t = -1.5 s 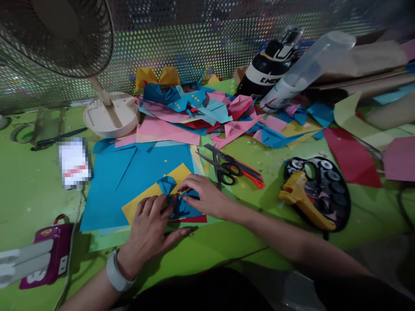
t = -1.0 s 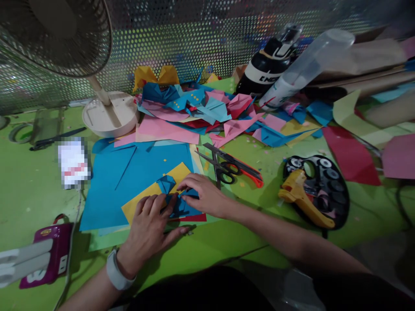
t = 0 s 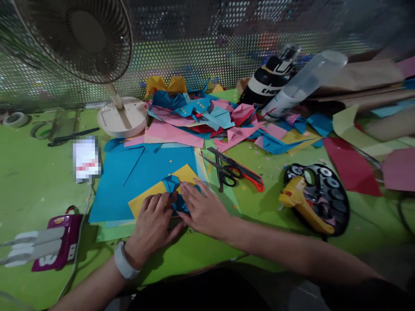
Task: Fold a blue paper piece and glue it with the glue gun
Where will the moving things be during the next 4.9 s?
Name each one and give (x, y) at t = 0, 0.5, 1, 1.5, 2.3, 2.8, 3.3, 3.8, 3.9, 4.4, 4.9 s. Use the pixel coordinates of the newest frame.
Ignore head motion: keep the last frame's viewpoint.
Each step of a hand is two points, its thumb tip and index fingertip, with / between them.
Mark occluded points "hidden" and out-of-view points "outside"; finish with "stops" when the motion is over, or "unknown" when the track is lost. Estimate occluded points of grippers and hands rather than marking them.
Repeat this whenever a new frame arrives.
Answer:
folded blue paper piece: (176, 194) (178, 199) (179, 198) (179, 199) (177, 199) (176, 198) (170, 190) (160, 169) (160, 167) (162, 169) (154, 185)
left hand: (182, 221)/(174, 210) (187, 221)/(177, 197) (187, 221)/(177, 196) (187, 222)/(177, 197) (177, 192)/(162, 195) (173, 196)/(164, 193) (163, 185)/(156, 183) (124, 169)/(141, 167) (138, 178)/(143, 163) (153, 178)/(149, 168) (150, 181)/(145, 166)
right hand: (177, 213)/(178, 193) (181, 194)/(187, 201) (177, 199)/(190, 204) (180, 197)/(193, 204) (182, 197)/(191, 202) (181, 197)/(192, 203) (177, 191)/(177, 186) (172, 175)/(180, 176) (172, 173)/(180, 175) (190, 157)/(183, 163) (171, 190)/(172, 190)

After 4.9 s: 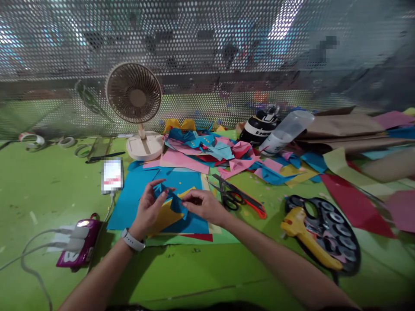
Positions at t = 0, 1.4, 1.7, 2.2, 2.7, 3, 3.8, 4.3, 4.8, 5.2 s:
folded blue paper piece: (170, 197) (171, 191) (171, 190) (176, 185) stops
black-handled scissors: (228, 196) (228, 196) (228, 196) (228, 196) (228, 196) (228, 196) (228, 196) (241, 187) (247, 188) (252, 189)
red and black utility knife: (250, 202) (250, 202) (250, 202) (250, 202) (250, 202) (250, 202) (234, 184) (258, 196) (263, 194) (263, 194)
left hand: (167, 192)/(164, 180) (162, 191)/(155, 191) (157, 186)/(157, 181) (166, 189)/(165, 184) (164, 191)/(162, 181) (164, 192)/(163, 182) (165, 192)/(164, 182) (166, 192)/(164, 183) (167, 191)/(169, 181) (170, 196)/(168, 193)
right hand: (183, 203)/(183, 204) (182, 199)/(183, 196) (185, 199)/(188, 201) (192, 185)/(192, 187) (208, 171)/(203, 169) (243, 181)/(236, 180) (238, 191)/(236, 185) (249, 183)/(245, 177) (243, 188)/(229, 183) (231, 193)/(223, 195)

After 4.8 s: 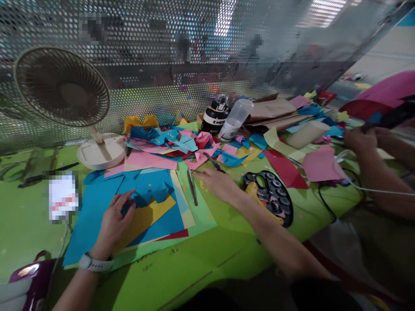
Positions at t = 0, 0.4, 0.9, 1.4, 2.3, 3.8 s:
folded blue paper piece: (149, 192) (147, 194) (136, 193) (139, 195) (143, 195) (142, 213)
yellow hot glue gun: (254, 192) (254, 192) (254, 192) (254, 192) (254, 198) (152, 219)
metal tweezers: (192, 187) (196, 191) (196, 189) (190, 196) (180, 196) (180, 196)
left hand: (135, 203)/(136, 190) (139, 208)/(137, 204) (124, 201)/(120, 202) (130, 202)/(126, 207) (132, 203)/(131, 203) (141, 224)/(138, 216)
right hand: (209, 180)/(197, 178) (200, 187)/(194, 191) (192, 193)/(196, 185) (187, 191)/(191, 195) (254, 201)/(254, 189) (159, 230)/(163, 226)

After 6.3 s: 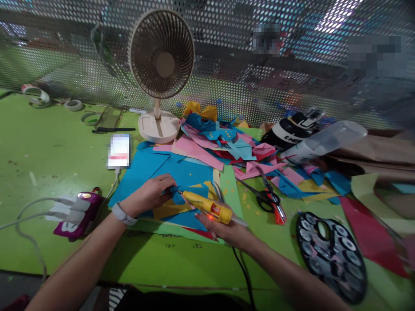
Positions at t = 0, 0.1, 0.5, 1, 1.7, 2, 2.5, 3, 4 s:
folded blue paper piece: (180, 190) (180, 190) (180, 190) (180, 190) (182, 188) (183, 190) (185, 180) (176, 170) (178, 173)
yellow hot glue gun: (208, 206) (208, 206) (208, 206) (207, 207) (206, 209) (219, 207) (312, 232) (311, 237) (315, 236)
metal tweezers: (218, 191) (218, 191) (218, 191) (218, 191) (218, 191) (218, 191) (218, 191) (218, 191) (258, 208)
left hand: (171, 192)/(177, 191) (171, 192)/(177, 191) (171, 192)/(178, 191) (171, 192)/(178, 191) (169, 192)/(177, 191) (165, 192)/(174, 190) (167, 186)/(172, 182) (163, 176)/(163, 169) (168, 178)/(166, 171)

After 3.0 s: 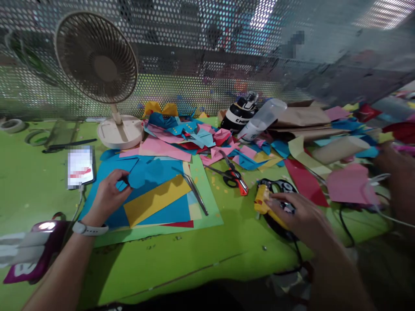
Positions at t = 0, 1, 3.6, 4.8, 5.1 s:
folded blue paper piece: (144, 175) (147, 177) (153, 178) (164, 203) (164, 203)
metal tweezers: (196, 194) (217, 191) hidden (186, 215) (186, 215)
left hand: (131, 185)/(131, 178) (137, 186)/(134, 179) (141, 192)/(141, 188) (150, 203)/(156, 199) (150, 205)/(156, 199)
right hand: (262, 203)/(265, 197) (220, 188)/(215, 182) unknown

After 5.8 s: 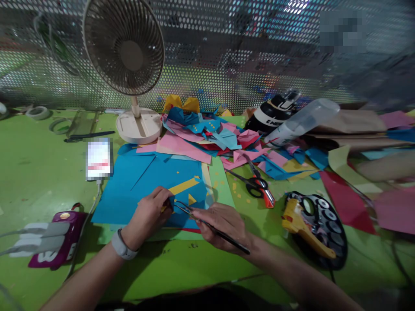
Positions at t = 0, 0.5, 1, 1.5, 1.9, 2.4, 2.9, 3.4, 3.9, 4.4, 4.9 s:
metal tweezers: (213, 228) (216, 197) (211, 191) (224, 178) (223, 195) stops
left hand: (167, 207)/(173, 200) (168, 209)/(177, 206) (175, 214)/(184, 201) (176, 195)/(175, 182) (176, 194)/(173, 184) (175, 194)/(170, 181) (174, 193)/(166, 175) (175, 194)/(168, 179) (175, 194)/(169, 181) stops
right hand: (199, 224)/(194, 212) (202, 207)/(194, 198) (196, 203)/(192, 191) (230, 190)/(216, 171) (216, 193)/(213, 185) (217, 192)/(213, 183) (217, 191)/(214, 184) (215, 191)/(214, 186) (214, 192)/(213, 187) stops

